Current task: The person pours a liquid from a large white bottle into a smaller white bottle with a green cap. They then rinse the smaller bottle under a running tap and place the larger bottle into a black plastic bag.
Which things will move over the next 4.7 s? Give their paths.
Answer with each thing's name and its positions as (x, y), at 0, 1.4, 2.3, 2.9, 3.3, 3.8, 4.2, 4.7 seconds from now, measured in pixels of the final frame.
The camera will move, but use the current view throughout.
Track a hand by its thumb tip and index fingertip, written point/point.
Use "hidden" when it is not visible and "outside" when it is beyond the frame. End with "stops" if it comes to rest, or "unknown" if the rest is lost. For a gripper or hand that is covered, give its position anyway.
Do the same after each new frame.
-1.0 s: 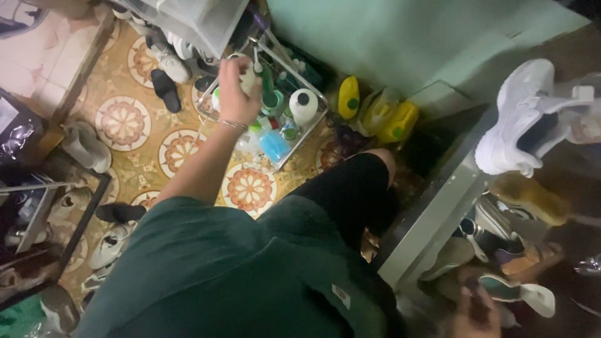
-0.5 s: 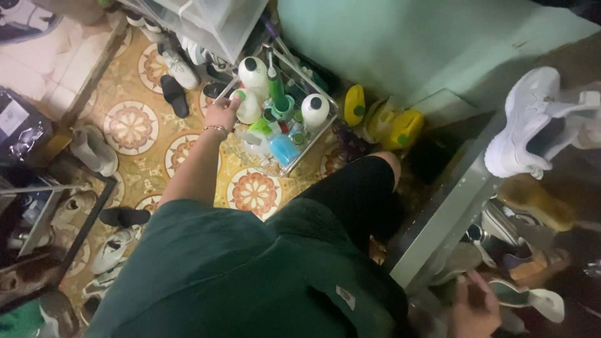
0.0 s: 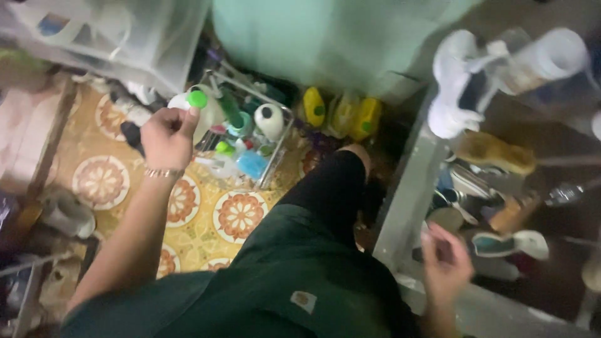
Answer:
white plastic bottle: (194, 116) (456, 190) (516, 117) (530, 92) (536, 90) (535, 89) (527, 82) (527, 131)
green bottle cap: (196, 99) (499, 152) hidden hidden hidden hidden hidden (397, 91)
left hand: (196, 108)/(188, 133) (526, 172)/(507, 128) (447, 66)/(446, 72) (371, 111)/(368, 116) (369, 108)/(367, 114) (371, 113)/(363, 116) (375, 113)/(366, 114) (391, 99)/(392, 81)
right hand: (424, 236)/(432, 226) (425, 197)/(476, 189) (481, 133)/(523, 126) (497, 110)/(531, 108) (503, 109)/(540, 105) (502, 108)/(537, 104) (490, 95)/(524, 93) (468, 143)/(535, 130)

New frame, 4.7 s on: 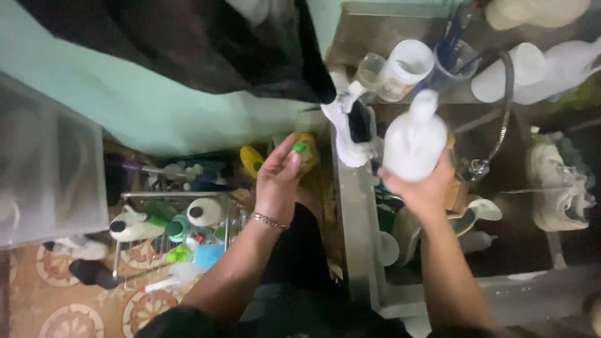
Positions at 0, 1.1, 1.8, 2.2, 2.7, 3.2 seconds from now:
white plastic bottle: (415, 143) (319, 249) (340, 270) (343, 286) (278, 270) (108, 265)
green bottle cap: (300, 147) (273, 253) (294, 299) (360, 271) (266, 252) (82, 278)
left hand: (298, 158)/(292, 140) (286, 259)/(281, 242) (299, 305)/(303, 293) (281, 265)/(282, 242) (296, 289)/(269, 248) (134, 244)/(96, 250)
right hand: (377, 170)/(421, 138) (313, 272)/(334, 234) (331, 300)/(334, 253) (331, 295)/(323, 248) (292, 273)/(277, 232) (395, 212)/(348, 178)

